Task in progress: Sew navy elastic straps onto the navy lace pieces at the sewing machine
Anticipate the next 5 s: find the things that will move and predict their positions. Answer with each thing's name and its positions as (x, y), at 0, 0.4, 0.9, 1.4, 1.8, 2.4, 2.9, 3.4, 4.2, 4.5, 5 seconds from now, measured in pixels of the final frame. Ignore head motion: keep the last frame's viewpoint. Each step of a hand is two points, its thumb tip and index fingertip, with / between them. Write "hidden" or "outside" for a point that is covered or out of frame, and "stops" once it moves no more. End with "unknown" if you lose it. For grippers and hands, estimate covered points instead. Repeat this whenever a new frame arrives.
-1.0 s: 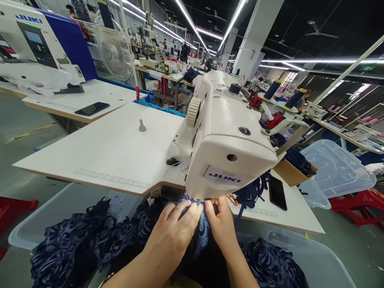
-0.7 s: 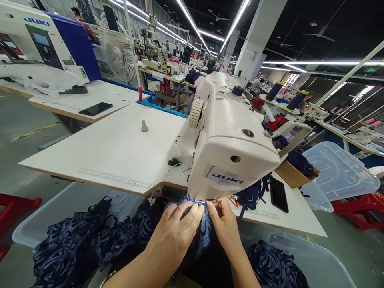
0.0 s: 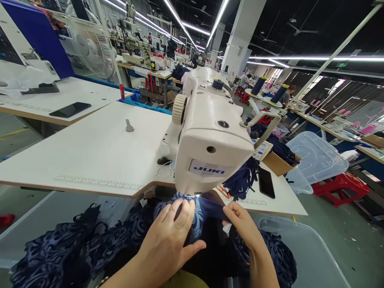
navy lace garment piece: (197, 218) (195, 219) (189, 207) (187, 207) (186, 205) (184, 204) (182, 203) (182, 202) (181, 204) (183, 204) (196, 274)
left hand: (206, 239)/(195, 204) (177, 225)/(186, 206) (174, 222)/(193, 212) (179, 223)/(193, 213) (177, 222)/(192, 211) (173, 224)/(189, 210) (174, 223)/(189, 207) (176, 223)/(189, 206) (179, 225)/(189, 209) (181, 223)/(192, 209) (199, 279)/(193, 271)
right hand: (224, 206)/(230, 218) (225, 206)/(224, 203) (200, 210)/(196, 199) (201, 212)/(201, 215) (202, 203)/(201, 197) (199, 197)/(195, 206) (199, 195)/(192, 200) (199, 194)/(190, 196) (201, 197)/(199, 194) (201, 196)/(199, 195) outside

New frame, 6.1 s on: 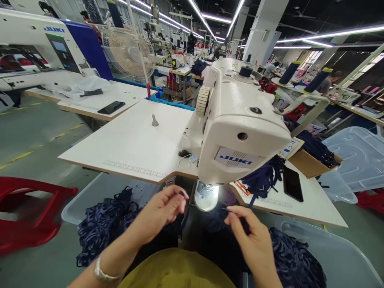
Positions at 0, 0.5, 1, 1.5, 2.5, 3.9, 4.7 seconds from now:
navy lace garment piece: (219, 222) (207, 232) (212, 230) (208, 234) (206, 229) (212, 230) (211, 200)
left hand: (183, 194)/(184, 200) (201, 220)/(207, 218) (207, 221)/(210, 217) (206, 224)/(204, 229) (205, 225)/(205, 229) (211, 225)/(210, 231) (203, 216)/(215, 209)
right hand: (231, 216)/(228, 212) (214, 215)/(209, 209) (219, 215)/(212, 214) (212, 226)/(208, 221) (211, 223)/(204, 220) (215, 219)/(216, 221) (219, 189)/(217, 187)

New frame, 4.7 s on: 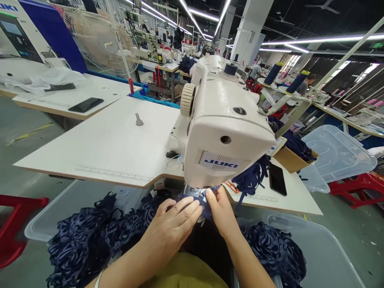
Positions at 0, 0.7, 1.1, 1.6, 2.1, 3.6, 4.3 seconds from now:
navy lace garment piece: (199, 204) (192, 200) (197, 213) (201, 222) (199, 214) (181, 195) (181, 195)
left hand: (191, 222)/(203, 213) (185, 222)/(205, 213) (199, 211)/(200, 204) (197, 218)/(202, 215) (189, 219)/(200, 207) (199, 210)/(202, 196) (199, 211)/(201, 195)
right hand: (207, 191)/(206, 190) (206, 198)/(211, 207) (206, 207)/(204, 210) (209, 216)/(204, 219) (203, 203)/(206, 209) (205, 181)/(196, 175) (205, 180)/(194, 186)

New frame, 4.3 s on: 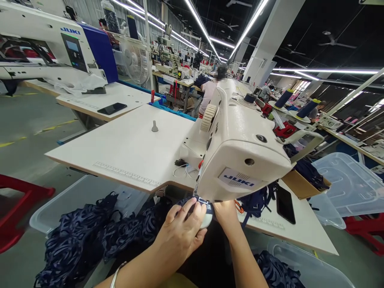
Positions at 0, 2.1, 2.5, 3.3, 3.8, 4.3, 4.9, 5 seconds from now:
navy lace garment piece: hidden (273, 270) (225, 256) (212, 235) (208, 230) (207, 225) stops
left hand: (205, 225)/(208, 208) (194, 249)/(193, 257) (193, 216)/(199, 220) (200, 226)/(207, 215) (199, 232)/(207, 218) (200, 227)/(207, 212) stops
right hand: (213, 193)/(201, 197) (294, 261)/(288, 266) (240, 247)/(236, 252) (212, 215)/(217, 227) (217, 211)/(213, 205) (215, 204)/(212, 214) stops

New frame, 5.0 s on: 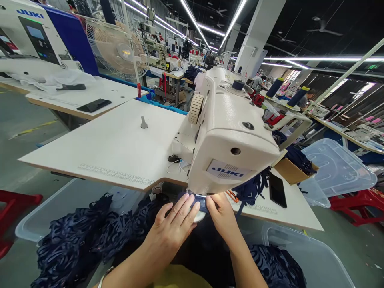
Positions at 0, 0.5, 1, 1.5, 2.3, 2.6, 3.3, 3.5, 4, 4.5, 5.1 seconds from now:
navy lace garment piece: (202, 218) (202, 218) (201, 217) (205, 221) (195, 227) (200, 243) (202, 234) (202, 233) (206, 223) (207, 224) (199, 221)
left hand: (195, 220)/(200, 205) (195, 219)/(200, 205) (195, 220)/(198, 205) (194, 220)/(198, 205) (152, 200)/(157, 200) (188, 225)/(202, 216) (183, 217)/(198, 207) (183, 218)/(198, 207) (177, 216)/(201, 203) (182, 216)/(203, 205) (201, 250)/(199, 209)
right hand: (209, 197)/(206, 206) (209, 197)/(207, 207) (208, 197)/(205, 205) (210, 202)/(210, 205) (207, 206)/(206, 213) (204, 202)/(205, 205) (210, 195)/(211, 198) (210, 194)/(211, 198) (229, 187)/(225, 190) (229, 177)/(231, 181) (222, 190)/(221, 191)

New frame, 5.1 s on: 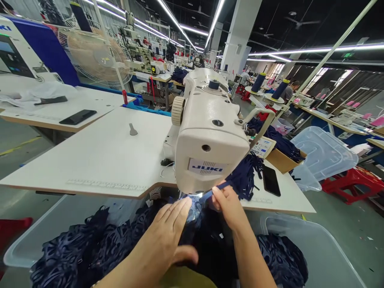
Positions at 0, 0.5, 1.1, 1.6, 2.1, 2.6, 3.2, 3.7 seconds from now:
navy lace garment piece: (193, 221) (193, 219) (195, 217) (196, 216) (200, 218) (200, 217) (200, 216) (199, 221)
navy elastic strap: (215, 190) (218, 192) (205, 196) (205, 195) hidden hidden hidden hidden
left hand: (197, 248)/(193, 209) (182, 225)/(193, 215) (185, 230)/(199, 218) (188, 226)/(201, 215) (193, 221)/(200, 208) (195, 217)/(200, 203) (195, 216)/(198, 203) (193, 218)/(196, 204)
right hand: (214, 188)/(213, 189) (208, 197)/(207, 194) (201, 197)/(201, 194) (201, 196)/(201, 194) unknown

